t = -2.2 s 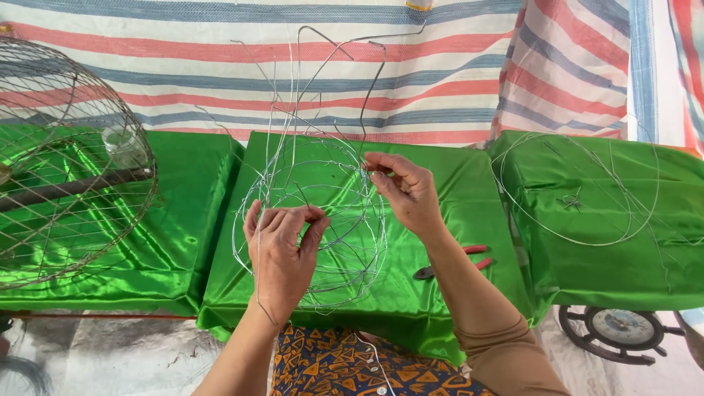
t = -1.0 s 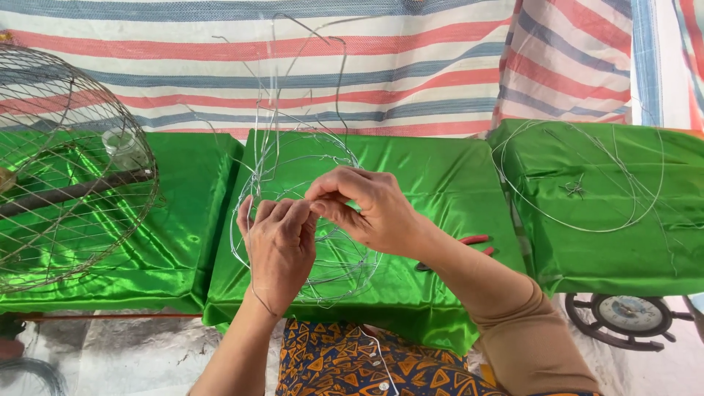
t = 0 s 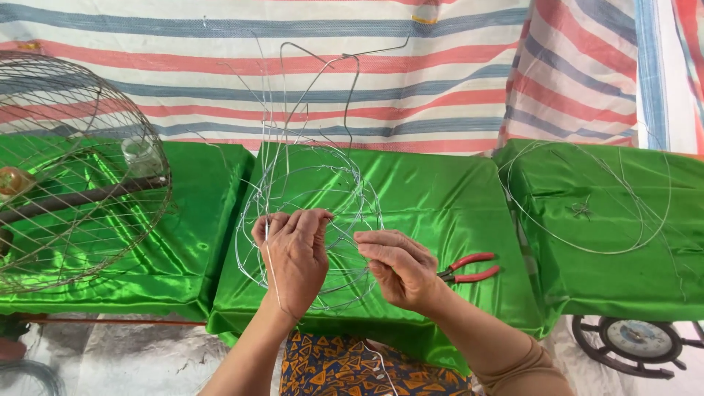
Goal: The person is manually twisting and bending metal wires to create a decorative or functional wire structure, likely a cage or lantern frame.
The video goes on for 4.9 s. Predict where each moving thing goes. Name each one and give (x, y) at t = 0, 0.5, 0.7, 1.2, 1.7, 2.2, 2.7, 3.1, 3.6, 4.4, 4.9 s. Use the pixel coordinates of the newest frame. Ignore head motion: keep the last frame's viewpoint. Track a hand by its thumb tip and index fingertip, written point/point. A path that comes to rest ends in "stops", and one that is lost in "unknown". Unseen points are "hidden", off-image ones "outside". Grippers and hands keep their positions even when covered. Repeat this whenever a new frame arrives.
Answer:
round silver wire cage frame: (311, 224) (316, 221) (319, 224) (330, 225) (334, 225) (335, 224) (329, 228) (334, 226) (336, 226) (337, 221) (334, 227)
left hand: (327, 215)/(328, 218) (324, 214)/(325, 219) (328, 219)/(331, 224) (343, 225)/(345, 230) (343, 225)/(340, 234) (346, 230)/(343, 244) (348, 227)/(346, 237) (357, 229)/(355, 236) (370, 226)/(367, 234) (359, 215)/(357, 205) (321, 234)/(325, 226)
right hand: (369, 260)/(359, 247) (375, 221)/(368, 221) (359, 211)/(356, 215) (359, 224)/(349, 227) (349, 228)/(343, 227) (336, 214)/(338, 209) (376, 220)/(378, 209) (339, 203)/(379, 223) (352, 201)/(346, 205) (376, 191)/(365, 180) (385, 207)/(381, 188)

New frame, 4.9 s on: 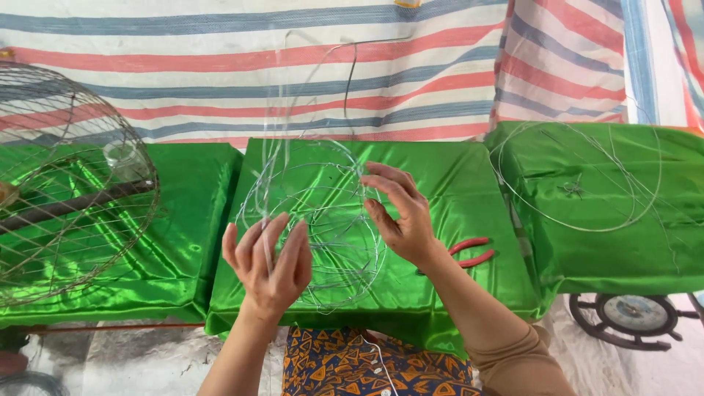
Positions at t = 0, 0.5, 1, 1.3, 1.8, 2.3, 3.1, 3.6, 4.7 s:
round silver wire cage frame: (313, 223) (310, 224) (301, 216) (306, 214) (325, 216) (327, 226) (319, 218) (321, 220) (318, 204)
left hand: (301, 231)/(304, 223) (223, 242)/(217, 202) (236, 232)/(239, 196) (241, 230)/(236, 199) (254, 220)/(250, 196) (245, 227)/(240, 203) (245, 222)/(254, 199) (246, 227)/(257, 200) (246, 225)/(235, 205)
right hand: (365, 198)/(360, 179) (378, 221)/(379, 170) (351, 221)/(366, 168) (383, 197)/(395, 157) (409, 212)/(397, 194) (396, 214)/(388, 182) (362, 195)/(361, 154) (375, 186)/(380, 147) (373, 186)/(378, 149)

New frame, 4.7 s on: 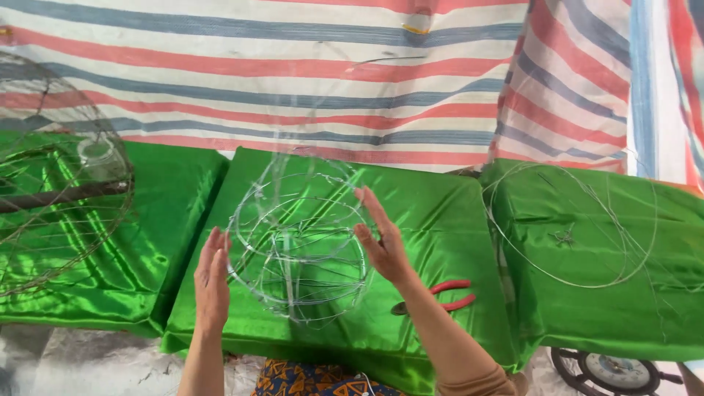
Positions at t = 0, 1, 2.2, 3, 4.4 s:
round silver wire cage frame: (299, 239) (293, 238) (304, 246) (320, 257) (324, 257)
left hand: (224, 254)/(217, 230) (255, 224)/(254, 193) (289, 231)/(292, 216) (307, 234)/(308, 232) (334, 193)/(348, 177)
right hand: (356, 227)/(365, 188) (359, 216)/(368, 179) (341, 274)/(364, 238) (386, 203)/(380, 203) (377, 196)/(377, 194)

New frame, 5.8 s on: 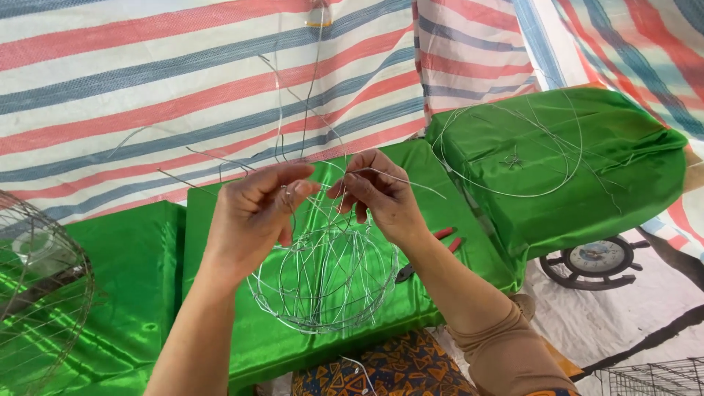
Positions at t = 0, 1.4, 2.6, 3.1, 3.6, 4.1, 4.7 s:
round silver wire cage frame: (323, 249) (300, 279) (303, 266) (306, 268) (304, 270) (303, 268) (283, 267)
left hand: (306, 183)/(314, 171) (311, 282)/(288, 310) (297, 250)/(291, 243) (303, 242)/(298, 236) (298, 254)/(294, 244) (267, 270)/(271, 253) (295, 269)/(273, 255)
right hand: (349, 176)/(351, 173) (332, 214)/(331, 209) (297, 219)/(297, 209) (332, 185)/(331, 158) (337, 174)/(330, 152) (318, 221)/(324, 210) (307, 205)/(303, 192)

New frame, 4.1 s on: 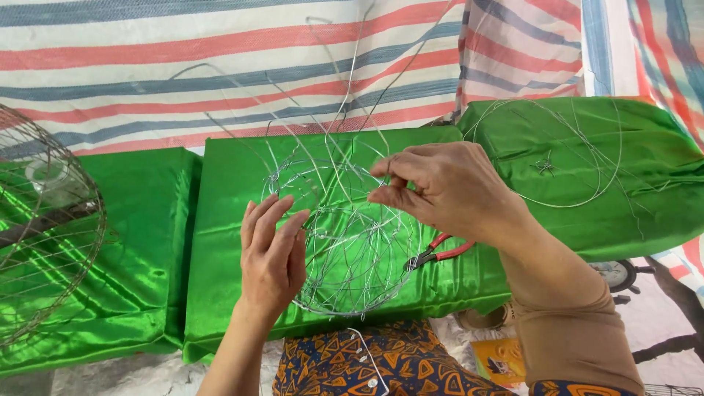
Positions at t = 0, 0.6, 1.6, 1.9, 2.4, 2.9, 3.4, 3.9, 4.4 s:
round silver wire cage frame: (343, 233) (329, 228) (340, 228) (340, 228) (337, 230) (341, 232) (346, 234) stops
left hand: (301, 229)/(308, 212) (329, 233)/(310, 215) (366, 218)/(370, 233) (358, 197)/(342, 230) (342, 192)/(338, 224) (356, 178)/(361, 181) (348, 179)/(352, 187) (328, 172)/(322, 158) (336, 164)/(329, 164)
right hand: (373, 188)/(378, 177) (366, 169)/(362, 154) (394, 185)/(392, 184) (415, 184)/(418, 181) (401, 157)/(396, 147) (416, 163)/(382, 150) (456, 125)/(380, 168) (442, 144)/(405, 160) (452, 135)/(417, 157)

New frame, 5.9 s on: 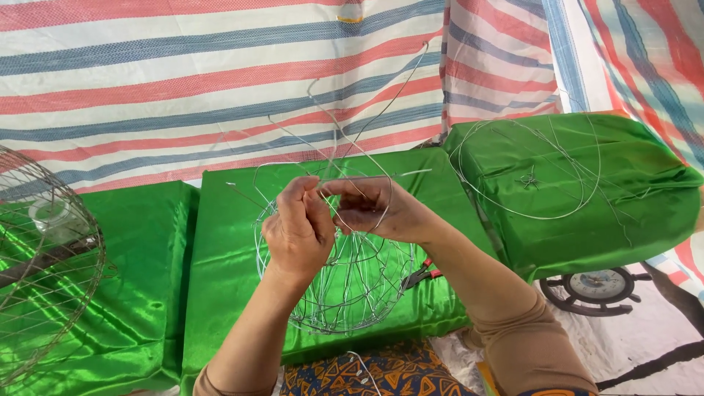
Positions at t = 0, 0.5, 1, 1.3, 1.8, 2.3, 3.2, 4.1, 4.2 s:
round silver wire cage frame: (336, 250) (342, 249) (338, 251) (328, 241) (341, 230) (331, 228) (329, 230) (330, 236) (329, 237)
left hand: (308, 193)/(316, 176) (275, 192)/(279, 164) (287, 180)/(284, 182) (294, 166)/(291, 168) (335, 186)/(335, 136) (365, 220)/(346, 190) (338, 210)/(341, 205) (330, 206)/(338, 216) (332, 212)/(338, 223)
right hand: (338, 218)/(318, 189) (356, 190)/(355, 185) (377, 171)/(372, 163) (386, 224)/(385, 218) (372, 229)/(363, 219) (384, 207)/(374, 199) (351, 201)/(354, 198) (349, 209)/(352, 206) (347, 210)/(351, 207)

